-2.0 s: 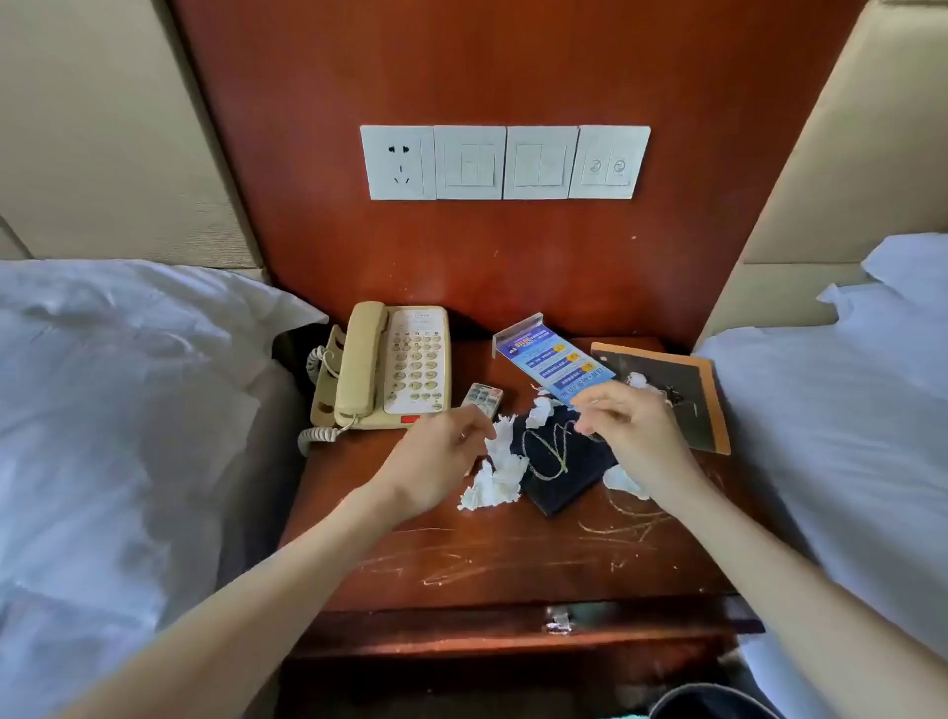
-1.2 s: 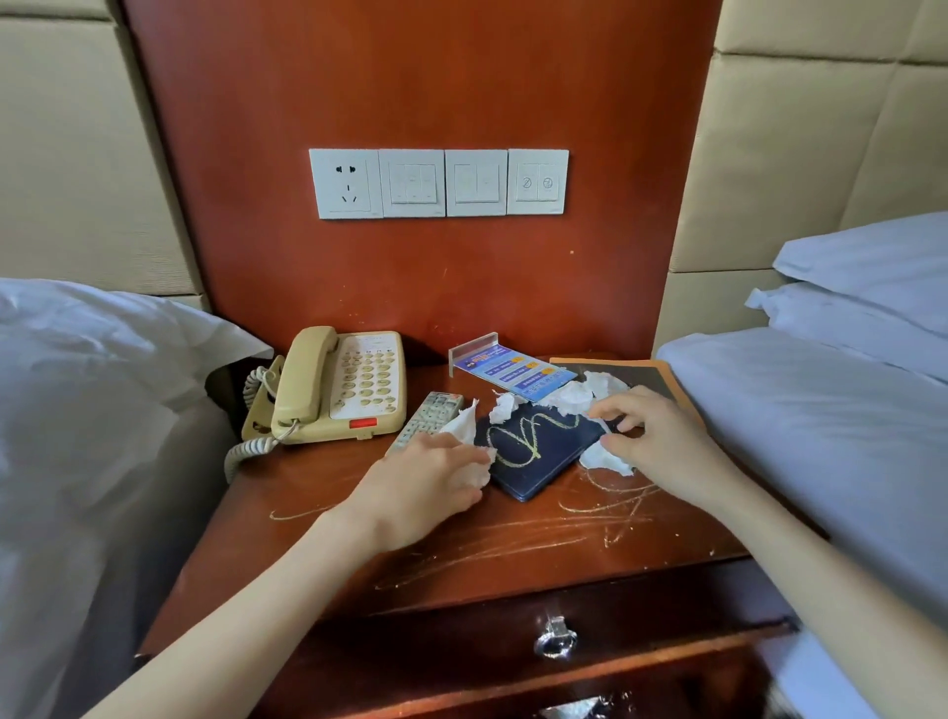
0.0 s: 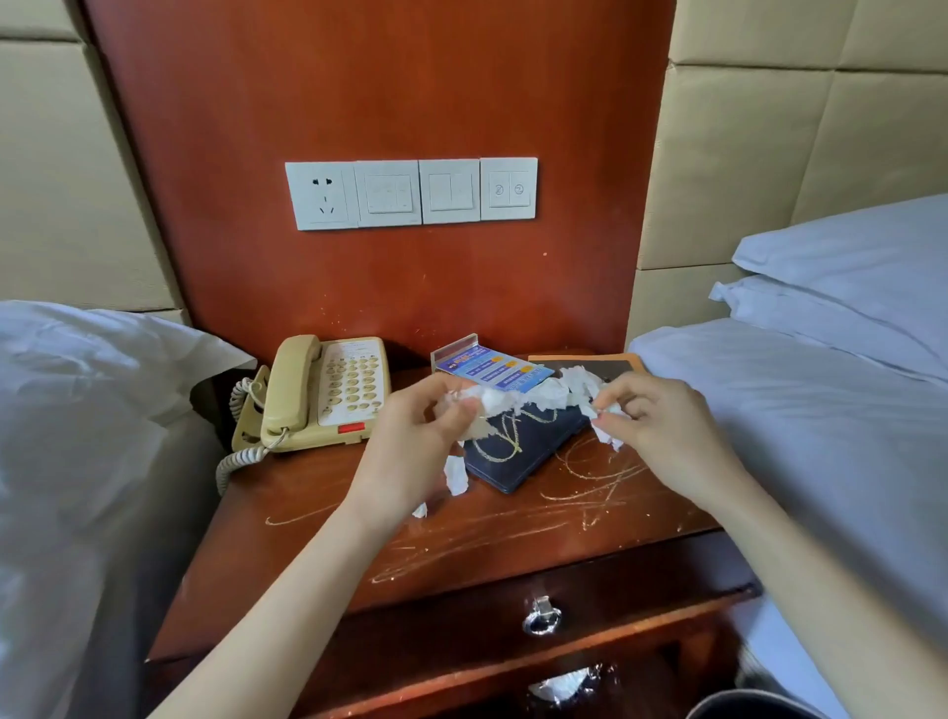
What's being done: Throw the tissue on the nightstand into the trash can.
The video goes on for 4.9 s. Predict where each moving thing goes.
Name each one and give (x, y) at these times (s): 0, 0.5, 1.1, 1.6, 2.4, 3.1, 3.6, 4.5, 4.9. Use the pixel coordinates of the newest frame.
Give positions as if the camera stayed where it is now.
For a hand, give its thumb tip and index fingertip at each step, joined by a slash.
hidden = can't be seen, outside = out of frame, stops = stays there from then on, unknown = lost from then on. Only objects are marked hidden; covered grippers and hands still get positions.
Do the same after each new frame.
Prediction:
torn white tissue: (471, 406) (715, 589) outside outside stops
white tissue piece: (609, 427) (779, 590) outside outside stops
long white tissue piece: (456, 473) (456, 473) (456, 473) (456, 473) (456, 473) (448, 453) (458, 447) (759, 644) outside
tiny white tissue scrap: (421, 510) (421, 510) (421, 510) (421, 510) (421, 510) (426, 501) (425, 475) (708, 606) outside
left hand: (471, 392)/(490, 398) (691, 561)/(690, 583) outside (733, 650)/(759, 651) (449, 472)/(458, 473) (431, 504)/(433, 490) (423, 473)/(429, 473) (704, 613)/(710, 623) outside
right hand: (591, 416)/(593, 415) (774, 600)/(780, 592) outside (847, 688)/(838, 682) (554, 465)/(542, 461) (450, 465)/(434, 424) (460, 431)/(450, 432) (763, 649)/(758, 630) outside

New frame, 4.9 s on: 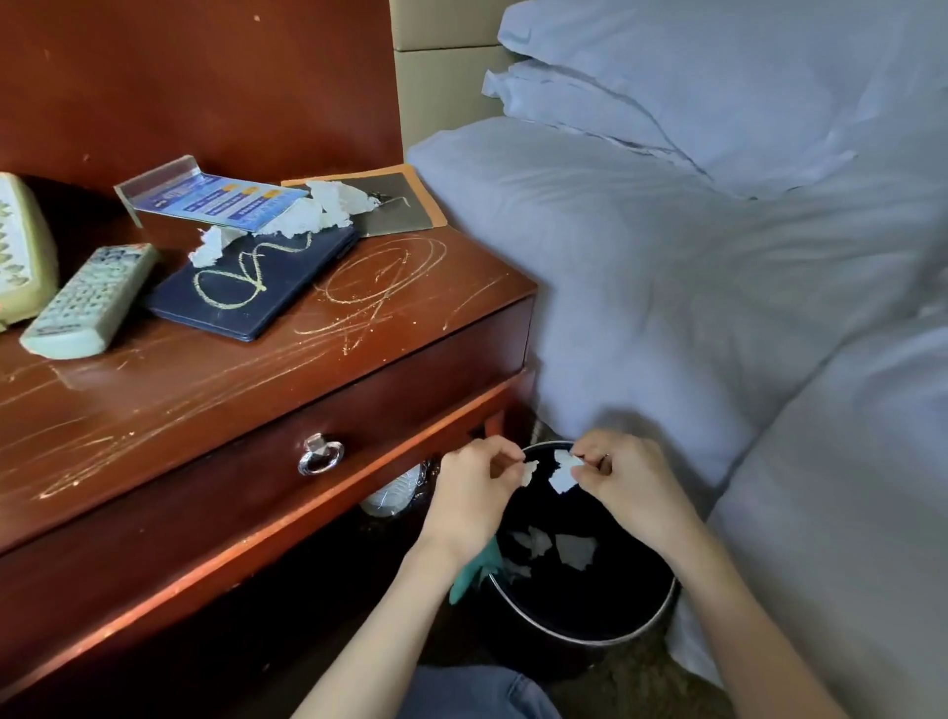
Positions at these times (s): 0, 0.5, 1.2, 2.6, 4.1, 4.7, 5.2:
long white tissue piece: (564, 471) (558, 501) hidden hidden hidden hidden hidden
small crumpled tissue: (215, 245) (215, 245) (215, 245) (220, 262) (371, 310) (509, 469) hidden
large crumpled tissue: (321, 208) (321, 208) (321, 208) (304, 208) (478, 300) (574, 471) (537, 552)
left hand: (518, 465)/(529, 464) (477, 422)/(496, 416) (262, 262)/(281, 264) (201, 248)/(216, 254) (376, 294)/(377, 299) (506, 455)/(512, 459) (526, 489)/(542, 475)
right hand: (581, 470)/(572, 465) (570, 453)/(559, 437) (387, 258)/(373, 254) (325, 193)/(304, 193) (490, 285)/(481, 269) (583, 458)/(580, 454) (590, 471)/(582, 474)

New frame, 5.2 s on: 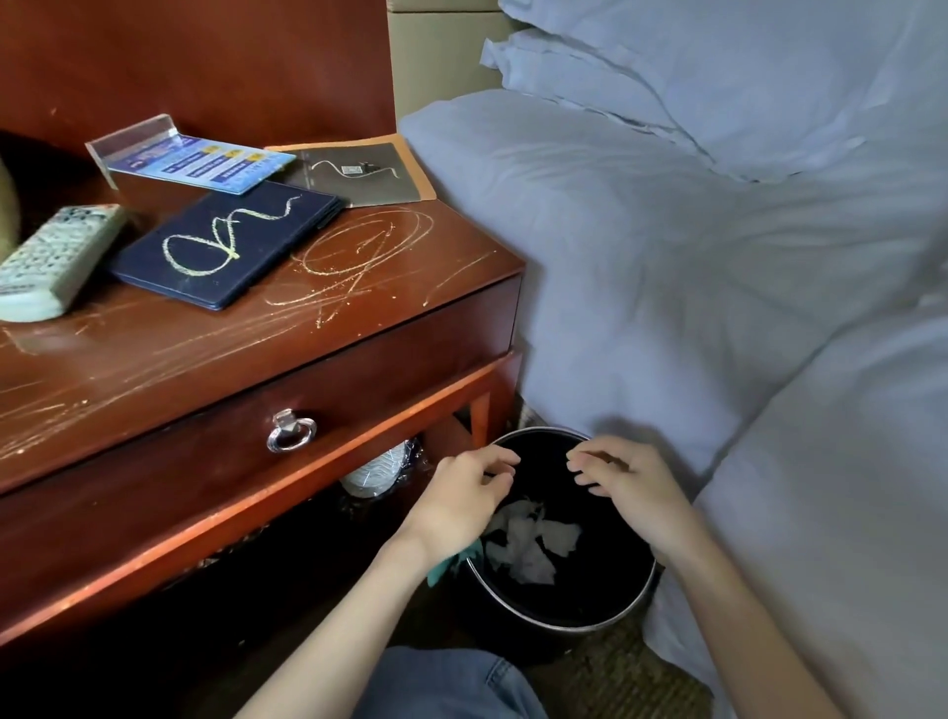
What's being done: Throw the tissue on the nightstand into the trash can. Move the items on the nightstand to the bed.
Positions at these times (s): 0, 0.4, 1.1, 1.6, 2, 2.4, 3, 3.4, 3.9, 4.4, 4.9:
gray card with orange border: (355, 170) (355, 170) (355, 170) (355, 170) (355, 170) (356, 159) (348, 135) (342, 41) outside (578, 98) (548, 106)
left hand: (507, 474)/(524, 460) (424, 428)/(453, 432) (179, 315)/(213, 314) (183, 209)/(199, 204) (253, 164)/(263, 149) (328, 177)/(315, 183) (297, 150)/(289, 165) (266, 120)/(284, 135) (392, 74)/(406, 63) (487, 144)/(478, 129) (389, 77)/(413, 87)
right hand: (573, 458)/(564, 460) (535, 437)/(524, 429) (312, 281)/(291, 267) (277, 132)/(254, 122) (398, 133)/(388, 107) (416, 160)/(417, 153) (399, 133)/(398, 146) (407, 37)/(396, 30) outside (632, 116)/(637, 117) (547, 73)/(535, 75)

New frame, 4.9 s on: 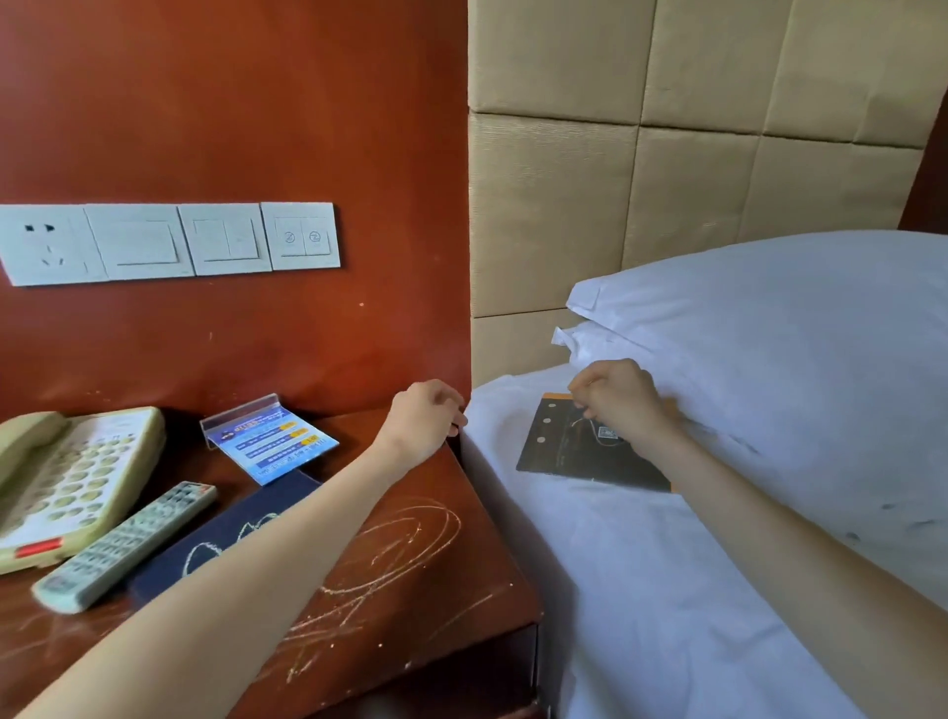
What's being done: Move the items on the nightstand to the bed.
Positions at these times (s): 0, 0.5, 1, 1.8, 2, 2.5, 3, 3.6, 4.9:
dark blue folder: (230, 543) (230, 543) (181, 569) (295, 456) (355, 434) (556, 412) (611, 430) (587, 449) (587, 449)
left hand: (438, 398)/(461, 402) (250, 473)/(250, 481) (221, 489)/(223, 497) (275, 456)/(281, 445) (324, 433)/(338, 418) (497, 386)/(513, 389) (541, 405)/(559, 417) (453, 392)/(476, 401) (114, 586)/(83, 548)
right hand: (585, 394)/(571, 400) (363, 477)/(356, 466) (301, 513)/(330, 493) (405, 428)/(397, 385) (445, 424)/(433, 374) (619, 424)/(603, 380) (670, 424)/(644, 402) (560, 424)/(540, 407) (206, 491)/(154, 487)

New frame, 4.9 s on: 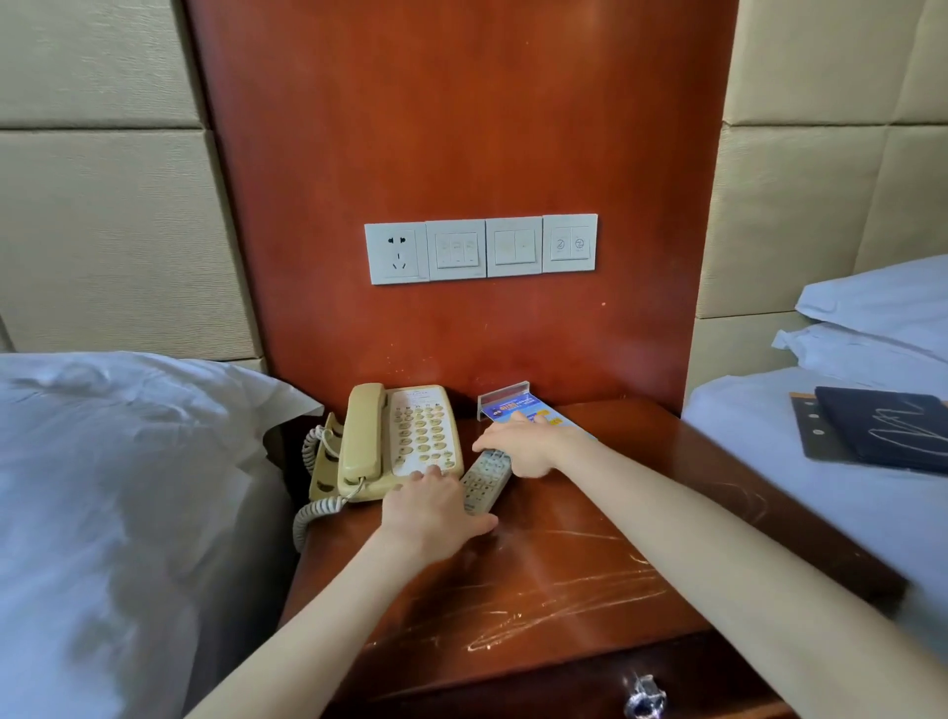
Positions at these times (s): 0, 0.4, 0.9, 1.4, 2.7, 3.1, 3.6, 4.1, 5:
white remote control: (484, 480) (497, 473) (620, 405) (799, 390) outside (934, 421) stops
left hand: (496, 512)/(451, 484) (490, 503)/(457, 475) (584, 436)/(570, 390) (731, 407)/(724, 362) (840, 427)/(841, 394) (774, 395)/(783, 398) (600, 372)/(619, 386) (501, 409)/(510, 406) (511, 435)/(517, 426)
right hand: (527, 451)/(474, 446) (547, 470)/(507, 451) (679, 422)/(649, 391) (852, 420)/(840, 379) outside outside (763, 388)/(749, 385) (612, 403)/(601, 394) (565, 426)/(556, 400)

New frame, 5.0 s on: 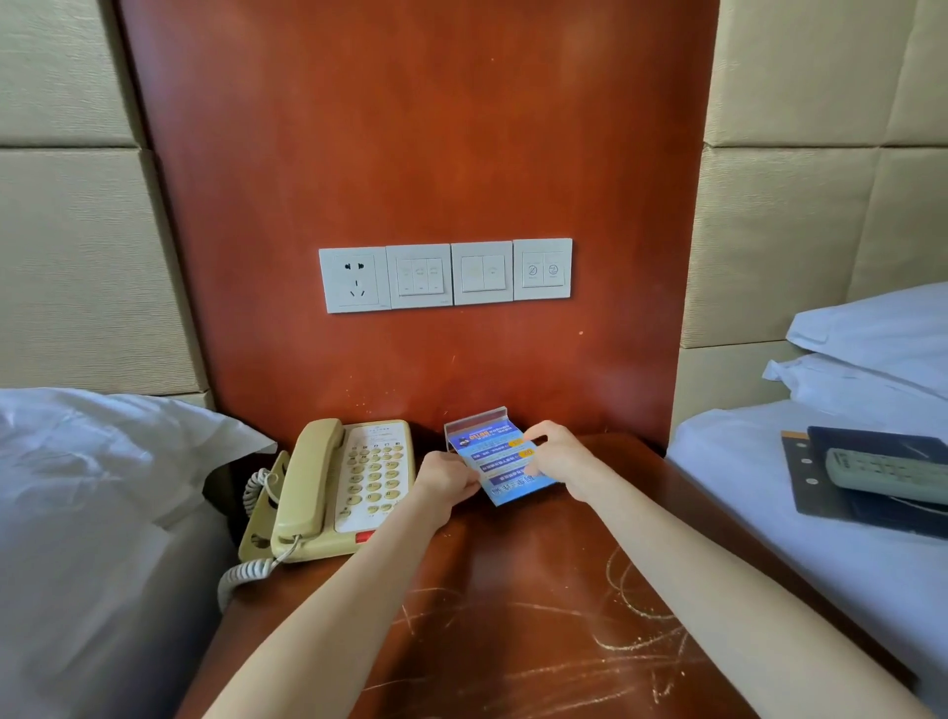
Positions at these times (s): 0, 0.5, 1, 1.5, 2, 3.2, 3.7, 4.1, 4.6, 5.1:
blue acrylic sign stand: (499, 455) (562, 413) (694, 410) (838, 406) (927, 439) (916, 464) (917, 464) (917, 464) (917, 464) hidden
left hand: (475, 480)/(482, 469) (543, 435)/(517, 399) (652, 430)/(638, 375) (780, 429)/(791, 400) (859, 435)/(886, 426) (833, 432)/(866, 439) (847, 533)/(897, 540) outside outside outside
right hand: (535, 470)/(526, 439) (597, 420)/(603, 383) (738, 439)/(734, 396) (910, 443)/(911, 393) outside outside outside outside outside outside

